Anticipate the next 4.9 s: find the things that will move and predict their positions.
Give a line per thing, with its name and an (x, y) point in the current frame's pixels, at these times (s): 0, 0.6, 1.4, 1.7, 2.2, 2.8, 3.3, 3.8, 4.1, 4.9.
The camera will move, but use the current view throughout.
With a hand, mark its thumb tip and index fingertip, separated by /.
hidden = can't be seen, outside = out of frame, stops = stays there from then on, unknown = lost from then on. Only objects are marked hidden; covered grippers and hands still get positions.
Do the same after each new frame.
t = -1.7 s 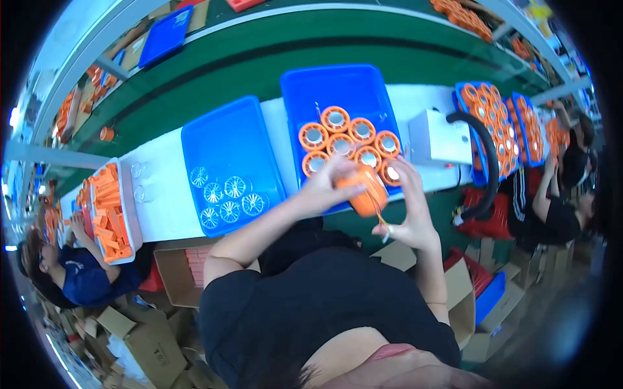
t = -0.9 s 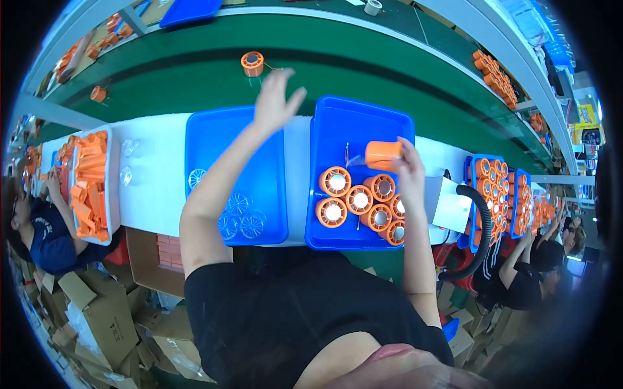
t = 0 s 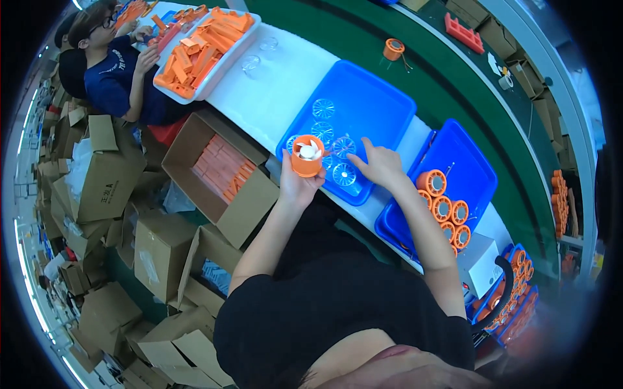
orange fan unit: (307, 157) (315, 143) (441, 276) (431, 290) (420, 295) (404, 291) (398, 307) (426, 310) (424, 310) (427, 302)
clear plastic fan cover: (343, 148) (384, 137) (398, 330) (402, 304) (404, 296) (377, 336) (391, 345) (425, 346) (421, 333) (429, 318)
left hand: (288, 148)/(317, 147) (297, 122)/(318, 118) (457, 255)/(458, 272) (446, 276)/(443, 292) (436, 282)/(433, 296) (415, 286)/(410, 293) (408, 309)/(408, 303) (427, 314)/(436, 303) (429, 312)/(436, 303) (432, 303)/(439, 293)
right hand: (352, 156)/(366, 146) (395, 145)/(388, 123) (399, 338)/(402, 325) (401, 311)/(402, 301) (409, 301)/(404, 295) (382, 340)/(381, 334) (391, 352)/(394, 345) (411, 344)/(429, 351) (419, 337)/(429, 328) (416, 324)/(437, 322)

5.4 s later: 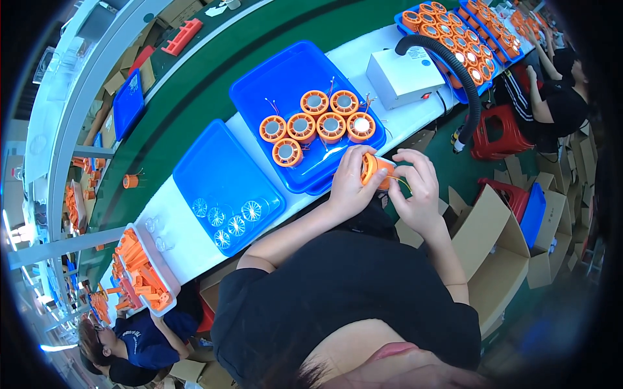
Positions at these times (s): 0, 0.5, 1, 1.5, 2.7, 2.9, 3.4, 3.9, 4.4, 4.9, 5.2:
orange fan unit: (377, 172) (377, 160) (395, 160) (414, 164) (407, 174) (393, 164) (186, 99) (164, 146) stops
orange fan unit: (314, 103) (314, 103) (314, 103) (314, 103) (314, 103) (314, 103) (314, 103) (322, 99) (282, 176) (239, 240) (254, 235)
clear plastic fan cover: (388, 175) (388, 168) (399, 171) (408, 176) (403, 199) (400, 191) (316, 161) (238, 138) (185, 124) (185, 124) hidden
clear plastic fan cover: (251, 210) (251, 210) (251, 210) (251, 210) (251, 210) (251, 210) (251, 210) (251, 210) (251, 210) (251, 210) (252, 195)
left hand: (381, 169)/(370, 152) (372, 153)/(366, 143) (377, 143)/(383, 140) (389, 146)/(406, 140) (360, 140)/(383, 121) (337, 132)/(359, 113) (205, 96)/(185, 93) (198, 92)/(183, 92) (258, 161)/(281, 150) (216, 250)/(222, 232) (226, 234)/(236, 222)
right hand: (395, 182)/(397, 172) (398, 172)/(402, 164) (415, 178)/(422, 146) (422, 190)/(427, 152) (397, 209)/(401, 151) (385, 199)/(388, 139) (328, 111)/(326, 84) (320, 100)/(322, 81) (279, 172)/(264, 150) (265, 214)/(246, 196) (263, 203)/(244, 180)

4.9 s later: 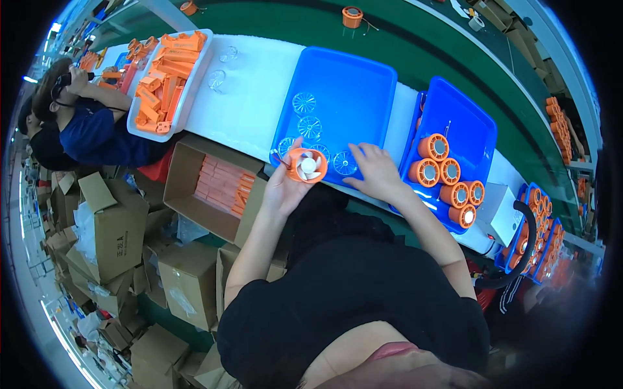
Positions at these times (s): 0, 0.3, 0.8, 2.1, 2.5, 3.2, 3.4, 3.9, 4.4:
orange fan unit: (308, 165) (320, 175) (407, 235) (439, 251) (428, 249) (423, 270) (424, 276) (453, 282) (459, 277)
clear plastic fan cover: (345, 162) (369, 156) (454, 251) (433, 257) (427, 274) (405, 306) (416, 309) (452, 315) (468, 310)
left hand: (288, 152)/(307, 144) (305, 149)/(322, 150) (437, 216)/(431, 230) (447, 241)/(446, 259) (436, 240)/(432, 253) (434, 262)/(427, 267) (436, 271)/(431, 269) (456, 283)/(457, 275) (455, 283)/(465, 265)
right hand: (352, 175)/(356, 146) (362, 169)/(374, 138) (433, 257)/(461, 239) (436, 263)/(436, 254) (437, 272)/(430, 272) (413, 311)/(410, 305) (422, 315)/(421, 307) (454, 325)/(459, 312) (458, 313)/(474, 311)

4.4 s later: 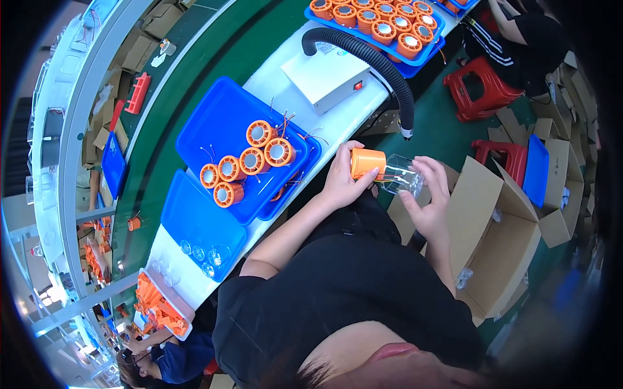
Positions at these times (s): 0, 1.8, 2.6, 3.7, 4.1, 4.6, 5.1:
orange fan unit: (368, 164) (380, 176) (379, 169) (282, 197) (159, 161) (158, 177) (158, 177)
clear plastic fan cover: (403, 176) (397, 180) (395, 175) (316, 193) (222, 185) (166, 181) (166, 181)
left hand: (375, 172)/(360, 148) (362, 150)/(375, 156) (352, 147)/(377, 146) (257, 177)/(278, 160) (166, 152)/(155, 161) (213, 161)/(203, 154) (229, 175)/(213, 163)
right hand: (407, 189)/(419, 159) (395, 196)/(401, 158) (385, 196)/(393, 154) (289, 222)/(278, 163) (305, 150)/(303, 132) (293, 140)/(291, 124) (314, 162)/(312, 146)

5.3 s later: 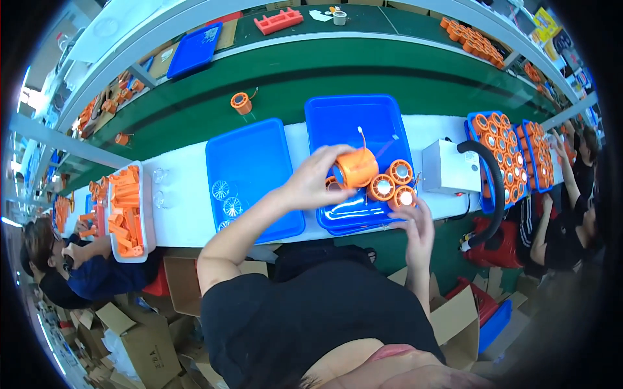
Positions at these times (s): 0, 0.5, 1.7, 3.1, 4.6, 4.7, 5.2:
orange fan unit: (355, 168) (266, 213) (343, 231) (416, 253) (431, 250) (429, 250) (418, 265)
clear plastic fan cover: (220, 190) (220, 190) (445, 229) (441, 284) (457, 275) (449, 271) (430, 276)
left hand: (351, 193)/(351, 152) (254, 213)/(271, 194) (324, 212)/(346, 211) (410, 237)/(417, 248) (427, 252)/(426, 232) (424, 253)/(423, 232) (412, 267)/(414, 244)
right hand: (410, 218)/(410, 196) (276, 221)/(276, 190) (461, 226)/(446, 219) (451, 282)/(446, 278) (452, 285)/(472, 269) (442, 280)/(463, 263) (444, 274)/(437, 258)

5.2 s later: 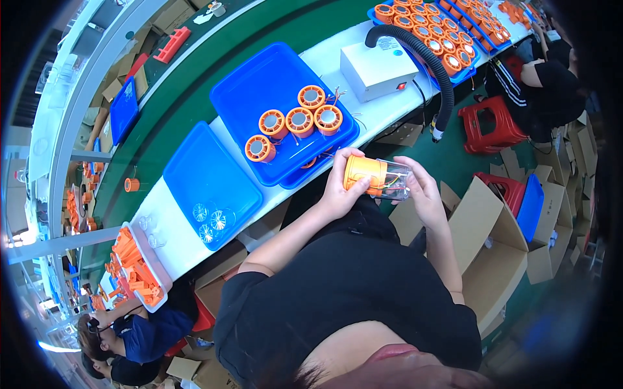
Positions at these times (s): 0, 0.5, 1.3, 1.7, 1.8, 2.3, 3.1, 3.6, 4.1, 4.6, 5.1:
orange fan unit: (365, 175) (373, 177) (385, 165) (385, 165) (385, 166) (383, 179) (306, 161) (188, 113) (178, 120) stops
orange fan unit: (311, 97) (311, 97) (311, 97) (311, 97) (311, 97) (311, 97) (311, 97) (323, 103) (295, 103) (225, 201) (226, 246)
clear plastic fan cover: (394, 181) (394, 185) (396, 172) (398, 172) (398, 173) (394, 190) (335, 174) (237, 141) (186, 126) stops
left hand: (369, 181)/(359, 157) (370, 174)/(369, 155) (363, 148)/(379, 140) (358, 152)/(382, 139) (356, 152)/(383, 141) (357, 163)/(378, 139) (294, 150)/(289, 118) (192, 107)/(174, 107) (240, 125)/(250, 116) (209, 208)/(217, 186) (212, 259)/(217, 241)
right hand: (408, 171)/(396, 159) (404, 194)/(404, 157) (394, 190)/(398, 147) (392, 190)/(399, 149) (392, 190)/(400, 150) (381, 203)/(381, 152) (297, 180)/(291, 127) (324, 103)/(330, 87) (299, 85)/(276, 93) (221, 183)/(210, 176) (214, 200)/(196, 209)

